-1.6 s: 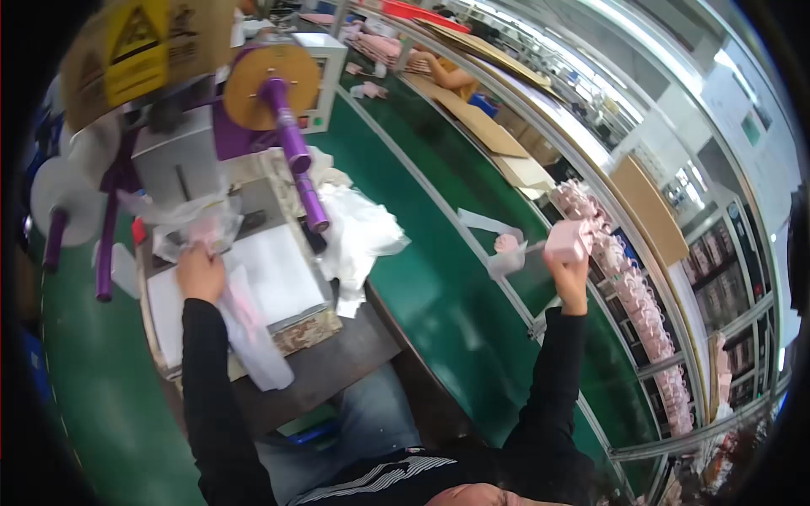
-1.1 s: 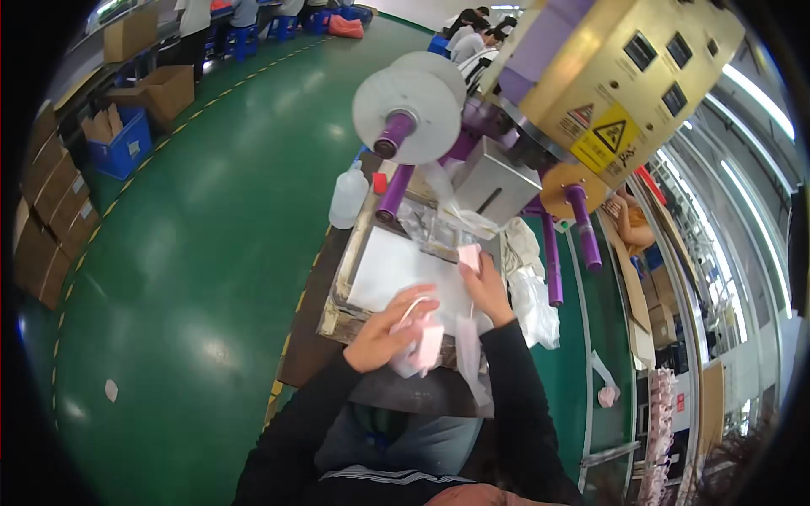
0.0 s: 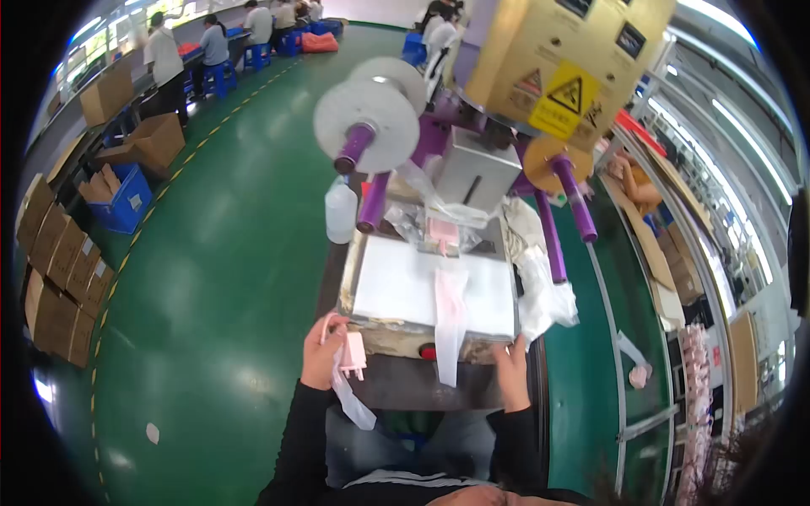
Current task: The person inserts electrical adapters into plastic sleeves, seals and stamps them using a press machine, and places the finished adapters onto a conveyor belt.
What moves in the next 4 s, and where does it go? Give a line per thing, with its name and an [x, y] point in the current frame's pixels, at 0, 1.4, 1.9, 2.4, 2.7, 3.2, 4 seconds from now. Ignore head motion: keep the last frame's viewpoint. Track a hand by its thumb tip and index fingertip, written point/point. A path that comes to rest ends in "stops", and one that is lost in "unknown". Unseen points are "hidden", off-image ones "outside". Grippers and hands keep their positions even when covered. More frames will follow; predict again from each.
pink adapter with sleeved cable: [353, 352] [668, 494] stops
pink adapter with sleeved cable: [639, 376] [647, 384] [678, 349] [663, 320] [660, 306] [651, 301] [674, 301]
left hand: [343, 335]/[344, 321] [440, 259]/[429, 257] [447, 263]/[436, 260] [446, 265]/[436, 263] stops
right hand: [493, 347]/[512, 329] [636, 395]/[647, 377] [654, 346]/[669, 340] [621, 305]/[653, 303] [620, 297]/[650, 291] [624, 294]/[635, 283] [652, 301]/[650, 286]

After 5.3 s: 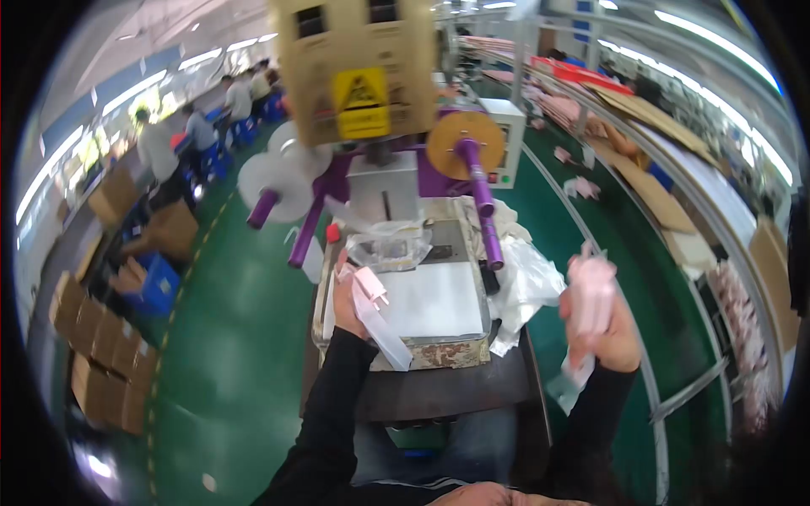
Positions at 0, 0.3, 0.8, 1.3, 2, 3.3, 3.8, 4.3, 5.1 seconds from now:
pink adapter with sleeved cable: [368, 285] [362, 309] [362, 316] [360, 312] [333, 366] hidden hidden [709, 460] [709, 460]
pink adapter with sleeved cable: [591, 291] [420, 290] [376, 251] [375, 248] [384, 250] [384, 250] [388, 246] [387, 251] [735, 398]
left hand: [349, 279]/[344, 253] [345, 302]/[336, 273] [347, 311]/[343, 279] [349, 313]/[347, 282] [318, 364]/[311, 337] [375, 294]/[367, 296] [379, 292]/[368, 296] [373, 290]/[365, 290] [374, 296]/[370, 293]
right hand: [582, 332]/[574, 275] [428, 302]/[427, 283] [380, 261]/[396, 240] [375, 263]/[388, 234] [462, 359]/[473, 335] [559, 347]/[562, 336] [376, 249]/[395, 238] [377, 259]/[396, 259] [720, 409]/[736, 400]

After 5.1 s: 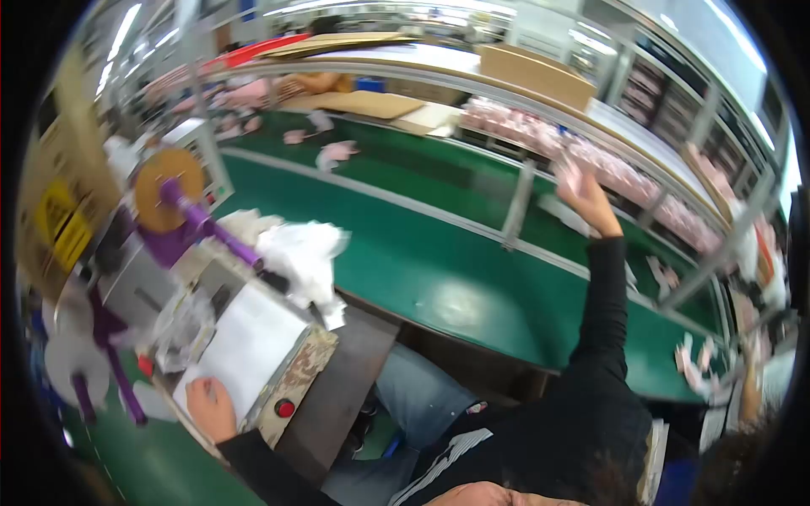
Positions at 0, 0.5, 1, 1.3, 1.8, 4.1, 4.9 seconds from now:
pink adapter with sleeved cable: [570, 175] [577, 231] [577, 231] [577, 231] [577, 231] hidden hidden
black handheld device: [273, 281] [273, 281] [273, 281] [273, 281] [273, 280] [263, 239] [264, 241]
right hand: [563, 192]/[572, 176] [366, 210]/[373, 197] [294, 248]/[308, 225] [291, 244]/[290, 227] [295, 284]/[288, 279] [261, 247]/[259, 245] [258, 240]/[268, 249]

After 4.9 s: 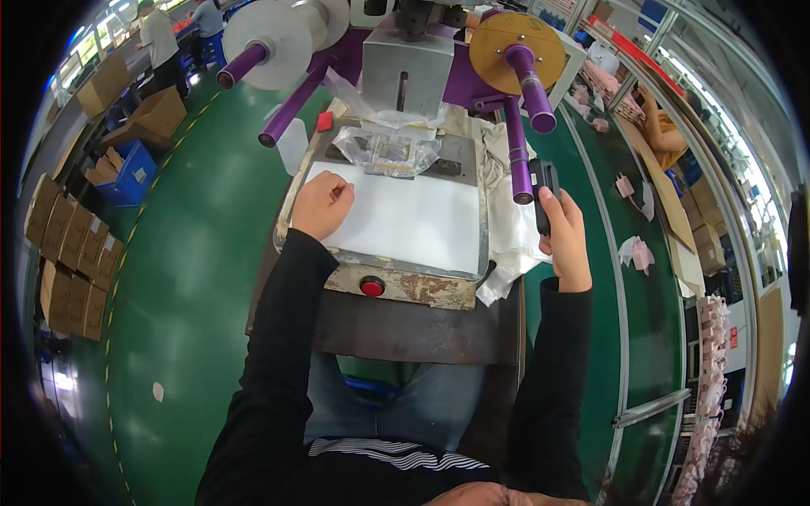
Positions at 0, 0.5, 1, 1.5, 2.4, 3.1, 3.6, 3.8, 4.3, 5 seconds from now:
black handheld device: [544, 194] [540, 196] [539, 197] [541, 191] [537, 188] [538, 190] [536, 188] [537, 181] [543, 184] [547, 176]
left hand: [349, 189]/[343, 192] [350, 189]/[343, 193] [361, 193]/[356, 194] [505, 160]/[505, 160] [505, 157]/[498, 166] [514, 148]/[520, 158] [511, 150]/[510, 157] [509, 150]/[510, 154] [514, 152]/[520, 151] [514, 150]/[515, 160]
right hand: [545, 187]/[540, 202] [547, 187]/[543, 215] [549, 188]/[530, 211] [558, 186]/[539, 209] [558, 181]/[539, 203] [556, 182]/[533, 204] [550, 179]/[528, 195] [546, 172]/[528, 187] [543, 174]/[532, 184] [547, 172]/[539, 181]

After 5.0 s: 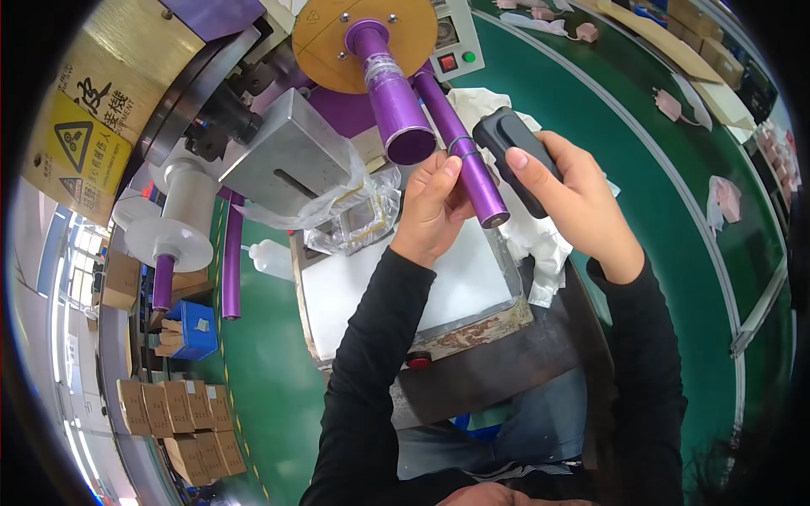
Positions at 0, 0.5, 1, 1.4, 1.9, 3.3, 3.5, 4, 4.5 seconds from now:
black handheld device: [518, 158] [514, 166] [518, 168] [521, 170] [510, 163] [515, 162] [514, 157] [497, 179] [486, 192]
left hand: [455, 154]/[466, 163] [447, 155]/[466, 165] [447, 157]/[466, 166] [446, 158]/[466, 168] [445, 160]/[466, 170] [441, 164]/[470, 166] [454, 160]/[477, 165] [445, 164]/[446, 173] [443, 174]/[456, 158]
right hand: [508, 165]/[514, 168] [503, 162]/[506, 162] [507, 175]/[514, 174] [515, 180]/[526, 177] [504, 166]/[514, 166] [505, 179]/[519, 173] [521, 177]/[533, 170] [526, 168]/[526, 147] [500, 224]/[497, 209]

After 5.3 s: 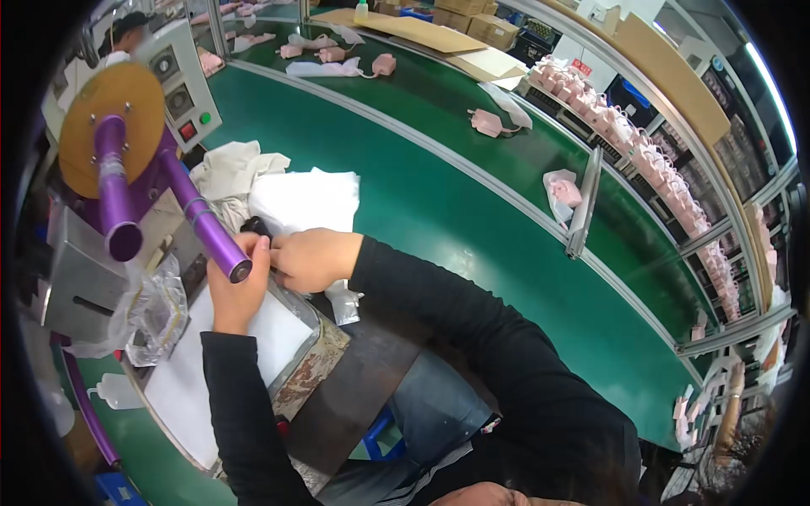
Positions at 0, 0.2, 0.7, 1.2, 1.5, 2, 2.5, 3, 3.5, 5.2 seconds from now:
pink adapter with sleeved cable: [564, 191] [564, 191] [558, 187] [600, 161] [338, 388] [146, 337] [145, 338] [158, 333] [158, 333] [178, 441]
pink adapter with sleeved cable: [486, 123] [486, 123] [486, 123] [486, 123] [486, 123] [486, 123] [486, 123] [486, 123] [486, 123] [240, 363]
left hand: [261, 242]/[258, 244] [256, 249]/[252, 268] [287, 311]/[277, 308] [163, 365]/[144, 359] [177, 370]/[145, 363] [199, 431]/[175, 426] [194, 430]/[175, 425] [207, 471]/[197, 470] [202, 466]/[195, 461] [176, 460]/[154, 438]
right hand: [280, 281]/[277, 264] [347, 266]/[334, 252] [550, 183]/[551, 173] [590, 163]/[575, 140] [366, 386]/[314, 328] [156, 352]/[153, 301] [151, 364]/[146, 318] [288, 348]/[285, 296] [440, 325]/[418, 281] [253, 400]/[229, 380]

